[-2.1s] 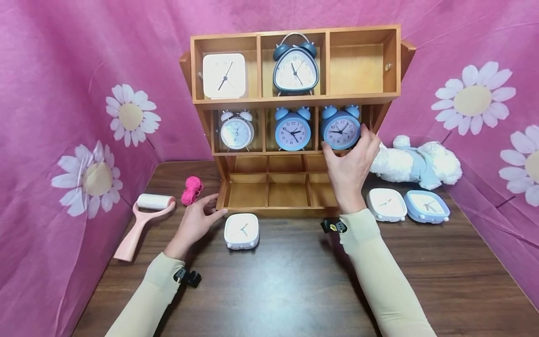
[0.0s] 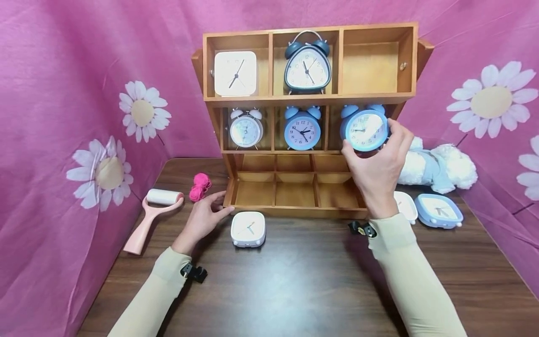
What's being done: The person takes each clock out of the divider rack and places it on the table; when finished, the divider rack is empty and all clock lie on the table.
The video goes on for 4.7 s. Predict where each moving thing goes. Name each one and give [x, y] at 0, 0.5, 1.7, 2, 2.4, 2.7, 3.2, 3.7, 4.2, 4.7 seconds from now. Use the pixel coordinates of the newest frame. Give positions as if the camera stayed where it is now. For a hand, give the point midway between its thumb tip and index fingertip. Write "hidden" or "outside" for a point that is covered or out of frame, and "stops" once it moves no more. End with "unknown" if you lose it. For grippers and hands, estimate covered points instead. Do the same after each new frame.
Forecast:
light blue twin-bell alarm clock: [365, 131] [372, 142] [338, 195] [329, 209] [317, 223] [311, 230] [301, 235] [296, 234] [293, 235] [291, 235]
right hand: [374, 129] [381, 141] [348, 199] [338, 212] [324, 227] [318, 233] [307, 238] [303, 236] [300, 237] [297, 236]

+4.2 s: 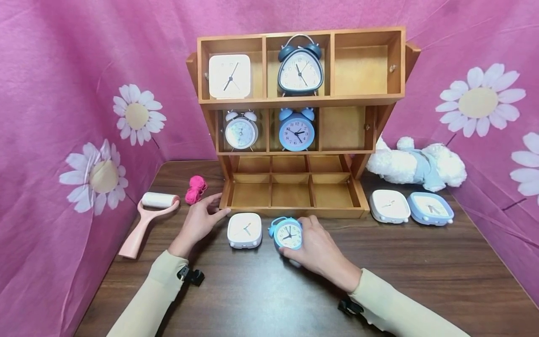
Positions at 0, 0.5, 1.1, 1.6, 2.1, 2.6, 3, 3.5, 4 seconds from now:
right hand: [296, 237] [293, 236] [293, 226] [299, 202] [305, 173] [305, 156] [303, 149] [305, 142] [304, 136]

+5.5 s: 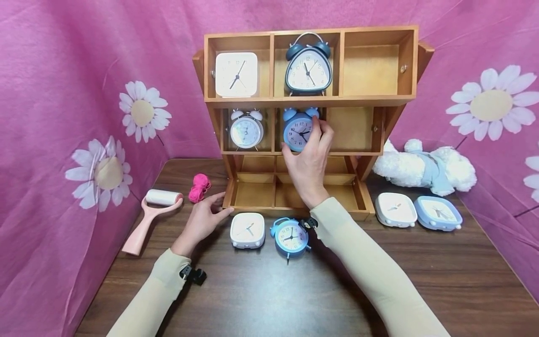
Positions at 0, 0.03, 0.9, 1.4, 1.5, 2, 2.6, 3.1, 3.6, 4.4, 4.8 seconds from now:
blue twin-bell alarm clock: [300, 133] [300, 133] [298, 131] [298, 135] [299, 137] [310, 154] [320, 183] [328, 206] [331, 226] [330, 242] [329, 241]
right hand: [303, 127] [304, 127] [301, 123] [301, 128] [302, 130] [315, 149] [325, 181] [333, 203] [336, 224] [336, 241] [334, 241]

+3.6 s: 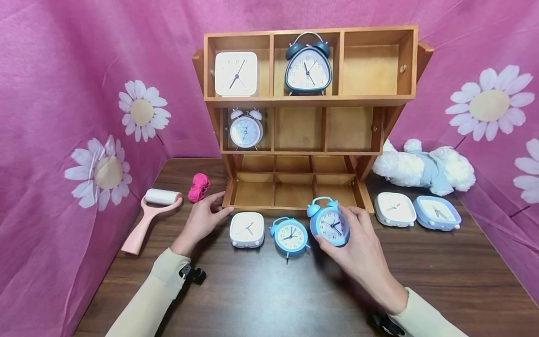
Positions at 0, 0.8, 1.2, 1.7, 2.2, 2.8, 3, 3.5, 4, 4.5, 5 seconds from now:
blue twin-bell alarm clock: [330, 226] [330, 242] [328, 241] [328, 240] [328, 239] [323, 244] stops
right hand: [335, 224] [335, 241] [334, 241] [333, 240] [334, 234] [333, 227] [328, 223] [311, 214] [294, 194] [280, 179] [272, 162]

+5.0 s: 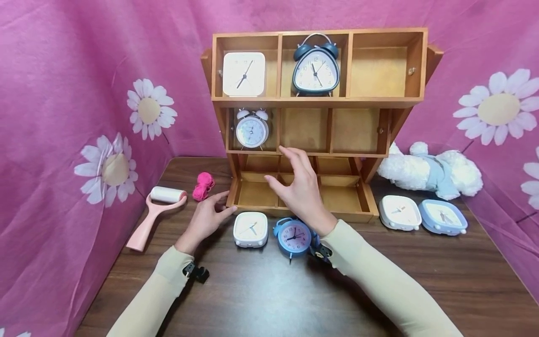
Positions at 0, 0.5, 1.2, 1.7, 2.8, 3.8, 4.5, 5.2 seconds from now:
white twin-bell alarm clock: [252, 131] [252, 131] [252, 131] [251, 131] [250, 131] [250, 132] [253, 138] [268, 154]
right hand: [278, 162] [266, 148] [260, 135] [258, 128] [253, 129] [253, 128] [256, 134] [271, 153]

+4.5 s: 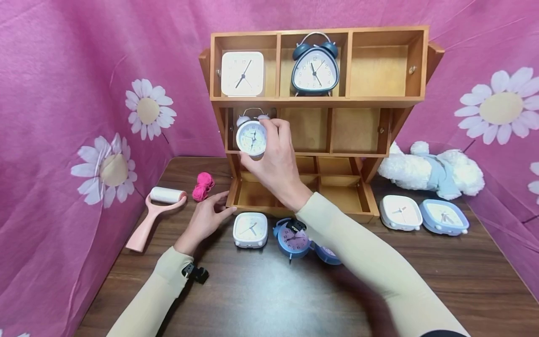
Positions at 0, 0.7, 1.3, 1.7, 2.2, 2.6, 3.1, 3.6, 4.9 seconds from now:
white twin-bell alarm clock: [252, 138] [268, 154] [288, 169] [305, 182] [328, 195] [344, 212] [362, 227] [375, 238] [373, 245]
right hand: [254, 135] [270, 153] [290, 169] [310, 183] [334, 197] [351, 213] [371, 228] [384, 239] [380, 245]

